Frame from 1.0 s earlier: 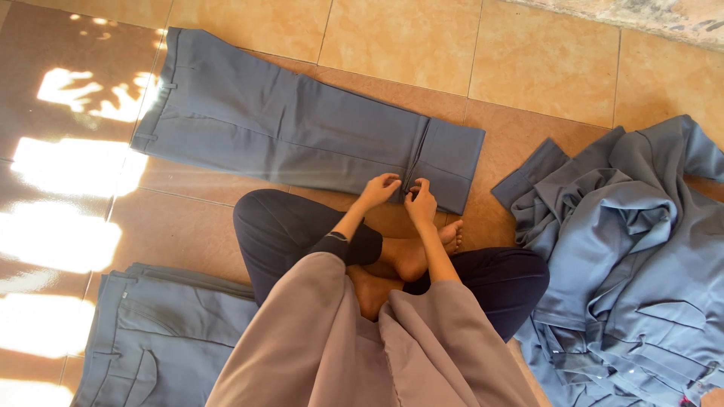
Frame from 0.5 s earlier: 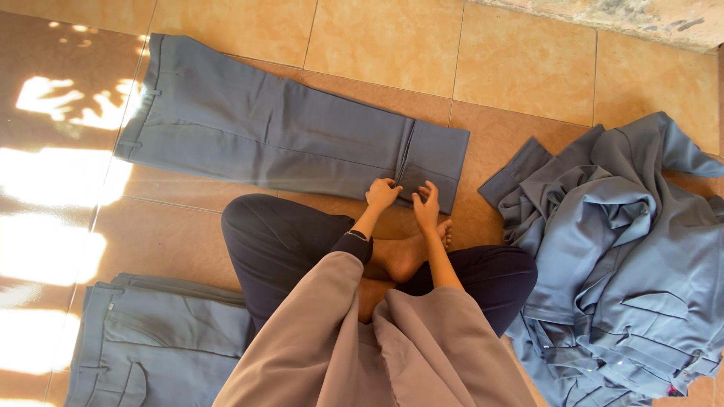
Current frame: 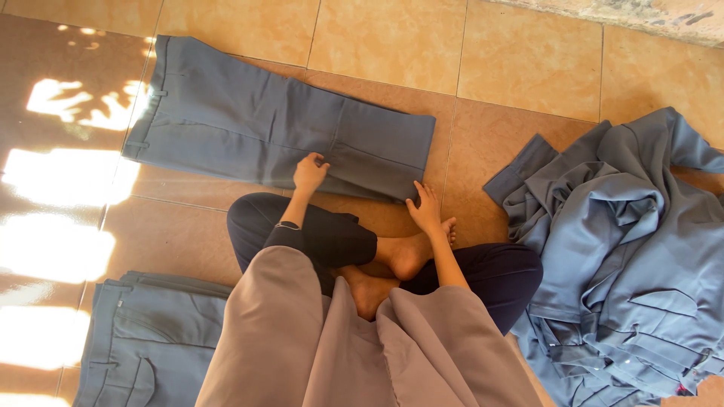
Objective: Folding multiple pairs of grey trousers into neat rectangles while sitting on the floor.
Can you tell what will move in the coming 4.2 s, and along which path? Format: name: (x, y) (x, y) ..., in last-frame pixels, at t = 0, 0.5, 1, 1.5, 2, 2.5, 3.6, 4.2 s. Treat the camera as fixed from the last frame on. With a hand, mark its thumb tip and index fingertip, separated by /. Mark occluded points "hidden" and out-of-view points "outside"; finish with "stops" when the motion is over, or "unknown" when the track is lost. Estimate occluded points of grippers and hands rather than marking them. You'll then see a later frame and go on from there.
grey trousers: (277, 124) (262, 123) (263, 123) (340, 135) (393, 149) (389, 149) (389, 147) (366, 143)
left hand: (328, 165)/(323, 159) (258, 156)/(256, 155) (282, 167)/(263, 157) (305, 162)/(294, 149) (299, 164)/(277, 159) (285, 169)/(274, 165) (320, 171)/(315, 158) (357, 155)/(356, 158)
right hand: (406, 199)/(413, 181) (379, 196)/(389, 176) (383, 183)/(387, 174) (483, 180)/(489, 167) (489, 178)/(485, 162) (436, 194)/(436, 178) (440, 194)/(438, 177) (403, 175)/(408, 149)

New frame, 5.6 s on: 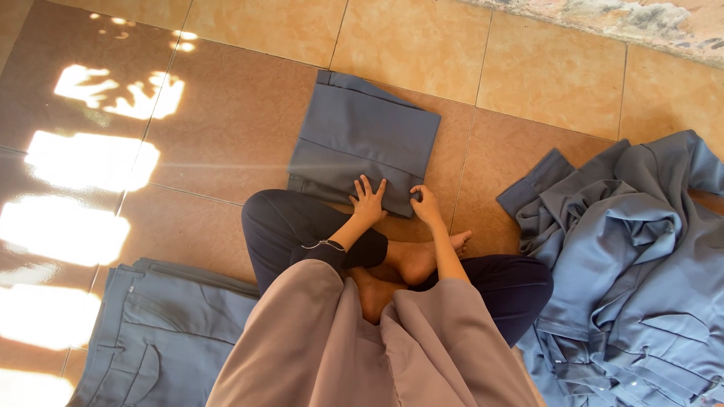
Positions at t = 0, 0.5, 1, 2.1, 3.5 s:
grey trousers: (364, 142) (395, 139) (402, 134) (405, 143) (404, 146)
left hand: (386, 213)/(383, 179) (344, 163)/(348, 136) (369, 192)/(380, 172) (352, 179)/(350, 171) (353, 173)/(340, 168)
right hand: (411, 201)/(410, 191) (418, 198)/(419, 180) (422, 198)/(420, 194) (422, 199)/(437, 193) (424, 195)/(434, 190)

